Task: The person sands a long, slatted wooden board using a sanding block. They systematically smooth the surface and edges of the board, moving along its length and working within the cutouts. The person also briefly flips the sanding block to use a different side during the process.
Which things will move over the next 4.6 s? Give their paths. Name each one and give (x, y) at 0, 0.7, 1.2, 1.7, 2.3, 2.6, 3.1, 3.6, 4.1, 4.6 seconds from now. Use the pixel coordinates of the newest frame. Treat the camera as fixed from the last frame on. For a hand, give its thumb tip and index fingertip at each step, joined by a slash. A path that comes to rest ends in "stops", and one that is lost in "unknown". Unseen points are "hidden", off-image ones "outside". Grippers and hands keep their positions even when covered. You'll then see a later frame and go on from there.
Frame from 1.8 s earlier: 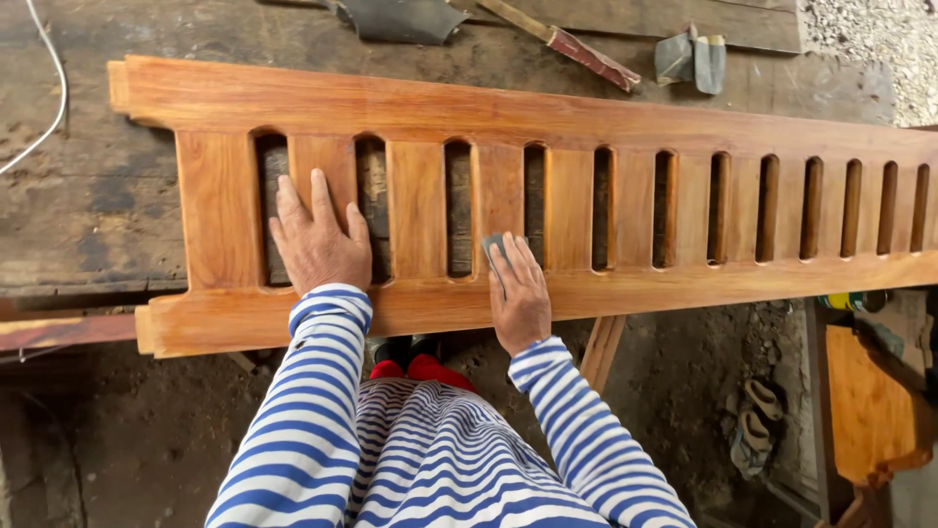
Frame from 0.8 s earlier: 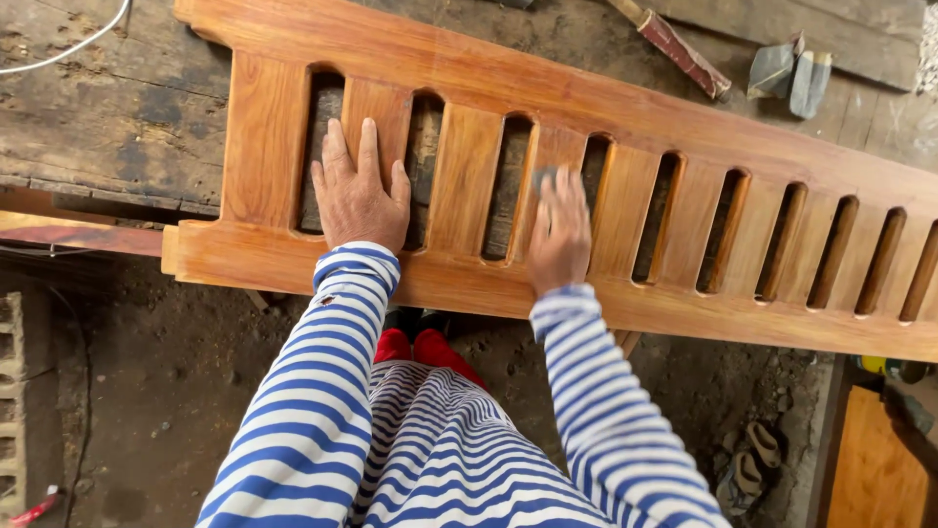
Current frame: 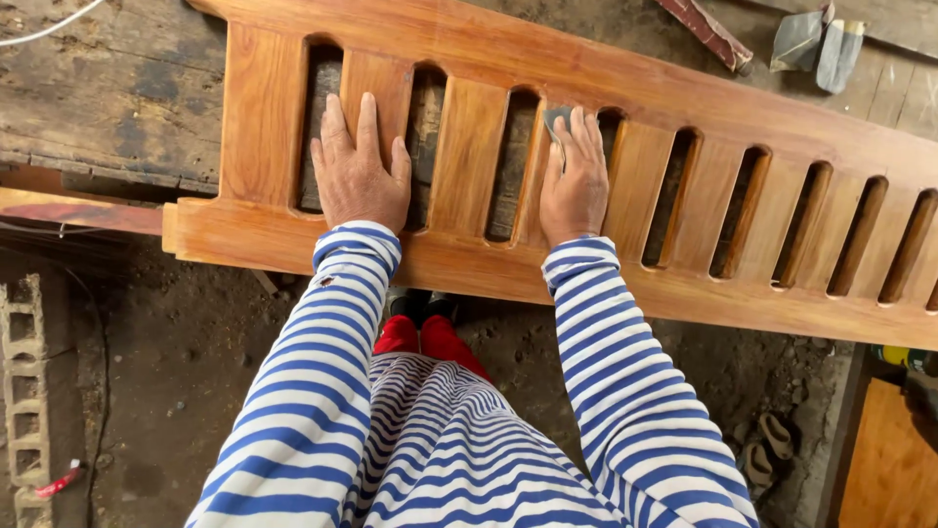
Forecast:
folded gray sandpaper pad with yellow backing: (563, 125) (534, 142) (520, 213) (535, 204) (548, 162) (538, 217) (544, 242) (562, 163) (556, 146) (523, 287)
right hand: (556, 152)/(558, 123) (528, 168)/(528, 142) (522, 224)/(513, 204) (529, 227)/(527, 197) (543, 189)/(546, 157) (538, 234)/(537, 208) (535, 260)/(538, 230) (553, 194)/(557, 163) (553, 169)/(553, 140) (525, 309)/(523, 282)

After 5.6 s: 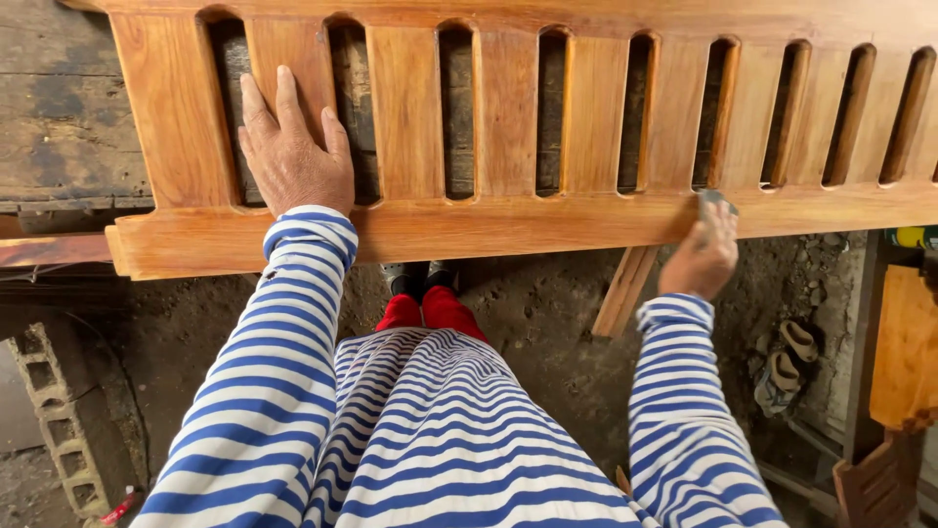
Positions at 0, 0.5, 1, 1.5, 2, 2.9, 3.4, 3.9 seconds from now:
folded gray sandpaper pad with yellow backing: (712, 208) (508, 229) (578, 212) (648, 217) (421, 239) (464, 235) (539, 233) (357, 228)
left hand: (326, 110)/(282, 68) (329, 112)/(282, 68) (330, 109)/(284, 67) (331, 115)/(290, 72) (330, 122)/(297, 89) (471, 233)/(475, 210) (543, 255)/(550, 224) (387, 231)/(371, 218)
right hand: (702, 227)/(706, 204) (513, 252)/(515, 228) (562, 238)/(573, 216) (633, 234)/(634, 215) (430, 264)/(418, 243) (604, 200)/(604, 205) (639, 88)/(667, 49) (634, 86)/(643, 60)

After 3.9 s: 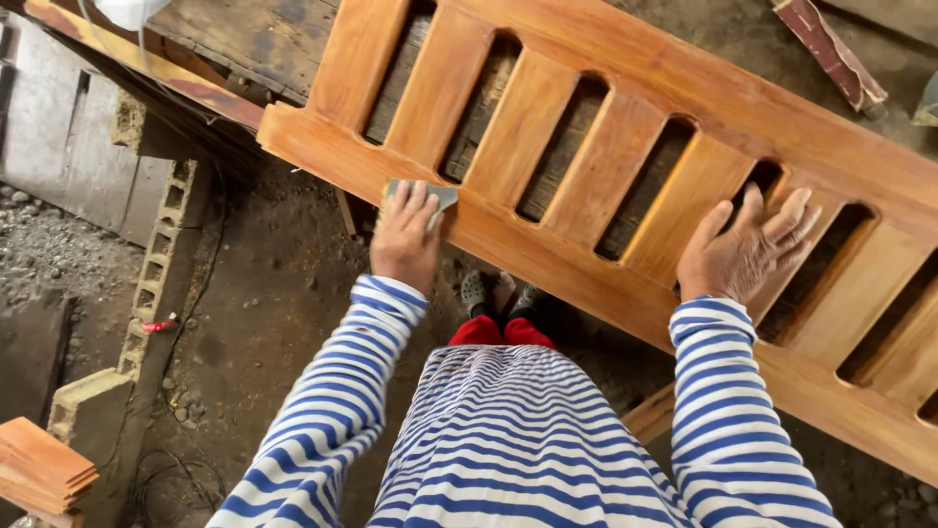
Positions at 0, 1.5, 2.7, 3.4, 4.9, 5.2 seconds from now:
folded gray sandpaper pad with yellow backing: (422, 199) (297, 139) (560, 267) (545, 250) (582, 252) (654, 297)
left hand: (444, 215)/(437, 198) (332, 153)/(320, 134) (551, 295)/(568, 282) (552, 277)/(563, 259) (596, 284)/(605, 263) (641, 323)/(674, 314)
right hand: (729, 205)/(753, 187) (719, 207)/(742, 196) (719, 207)/(739, 199) (736, 246)/(768, 208) (747, 248)/(773, 210) (746, 247)/(770, 210)

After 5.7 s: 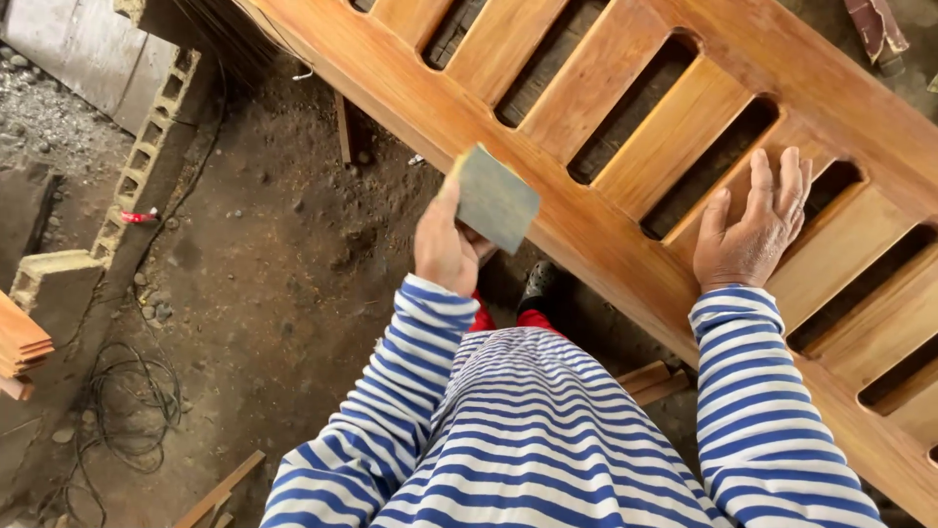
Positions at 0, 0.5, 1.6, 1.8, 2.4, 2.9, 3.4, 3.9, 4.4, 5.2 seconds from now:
folded gray sandpaper pad with yellow backing: (494, 198) (325, 142) (564, 295) (568, 298) (585, 312) (553, 313) (547, 315) (564, 291) (550, 274) (546, 304)
left hand: (448, 176)/(469, 166) (347, 178)/(326, 138) (527, 275)/(550, 281) (528, 277)/(548, 288) (540, 290)/(558, 299) (557, 322)/(542, 280) (531, 287)/(523, 288) (517, 269)/(529, 261) (520, 270)/(543, 283) (525, 274)/(539, 290)
right hand: (723, 193)/(757, 152) (729, 189)/(759, 152) (719, 199)/(739, 166) (666, 249)/(631, 251) (625, 332)/(630, 337) (585, 332)/(592, 355) (582, 333)/(590, 357) (597, 309)/(606, 322) (543, 313)/(543, 322) (582, 279)/(578, 308)

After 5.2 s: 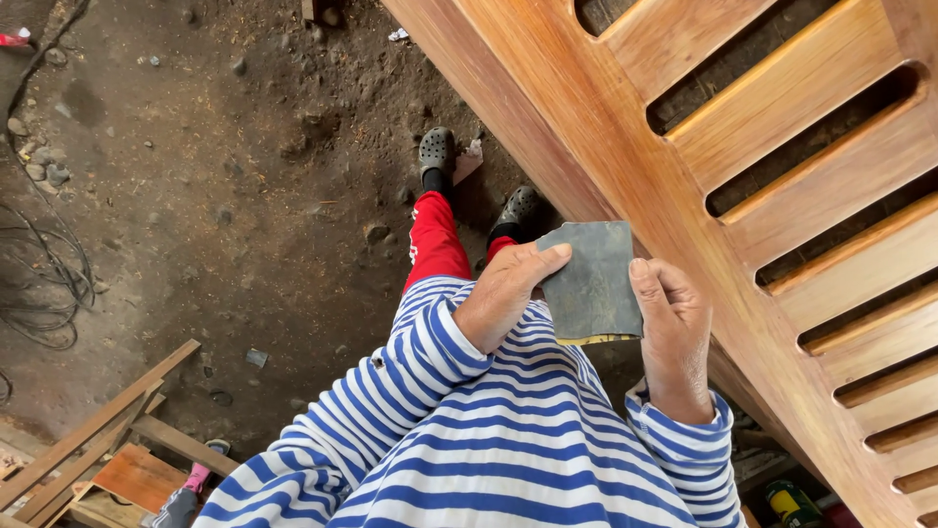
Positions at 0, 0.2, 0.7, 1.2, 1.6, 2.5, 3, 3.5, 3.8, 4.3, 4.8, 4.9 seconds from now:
folded gray sandpaper pad with yellow backing: (591, 282) (584, 282) (558, 252) (543, 121) (499, 65) (572, 102) (574, 107) (607, 199) (584, 157) (609, 182) outside (496, 19)
left hand: (573, 242)/(586, 264) (566, 241)/(582, 257) (539, 200)/(555, 211) (592, 134)/(609, 111) (530, 92)/(567, 62) (598, 164)/(619, 109) (603, 165)/(616, 92) (625, 251)/(659, 209) (582, 187)/(620, 166) (627, 210)/(655, 185) (508, 12)/outside (539, 57)/(546, 26)
right hand: (640, 260)/(627, 292) (628, 259)/(617, 291) (611, 261)/(603, 287) (798, 162)/(843, 148) (788, 161)/(836, 129) (787, 159)/(823, 137) (786, 158)/(819, 141) (780, 157)/(817, 140) (780, 154)/(811, 140) stops

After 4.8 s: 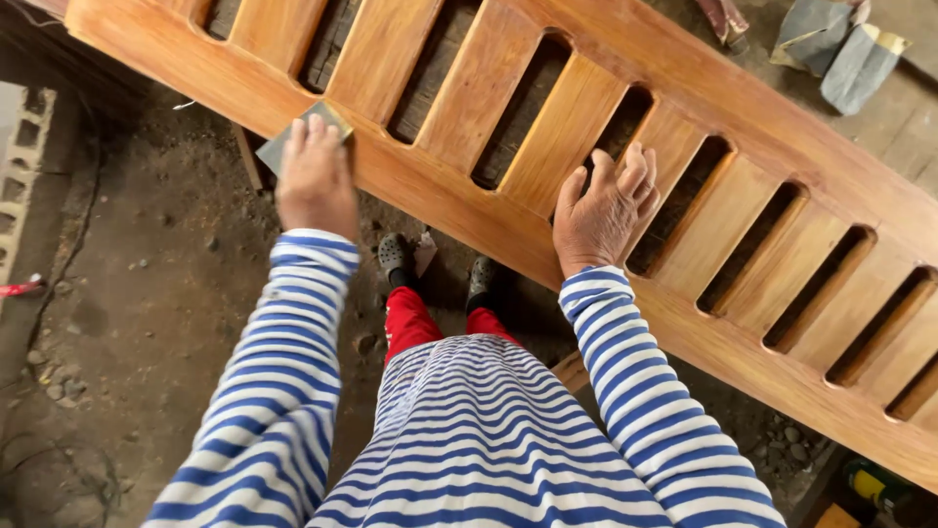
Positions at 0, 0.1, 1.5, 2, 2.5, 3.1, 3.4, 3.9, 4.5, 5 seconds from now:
folded gray sandpaper pad with yellow backing: (305, 142) (338, 158) (114, 31) (368, 176) (444, 216) stops
creased gray sandpaper piece: (862, 67) (862, 67) (862, 67) (862, 67) (861, 69) (885, 102) (879, 161) (664, 232) (609, 272) (849, 114)
left hand: (346, 151)/(340, 132) (381, 170)/(376, 150) (154, 39)/(155, 20) (394, 201)/(397, 170) (475, 239)/(477, 213) stops
right hand: (582, 172)/(597, 159) (581, 172)/(596, 159) (582, 170)/(600, 149) (590, 175)/(608, 152) (799, 100)/(886, 69) (875, 148)/(869, 144) (881, 210)/(871, 218) (703, 257)/(689, 270) (658, 282)/(644, 286) (870, 145)/(858, 147)

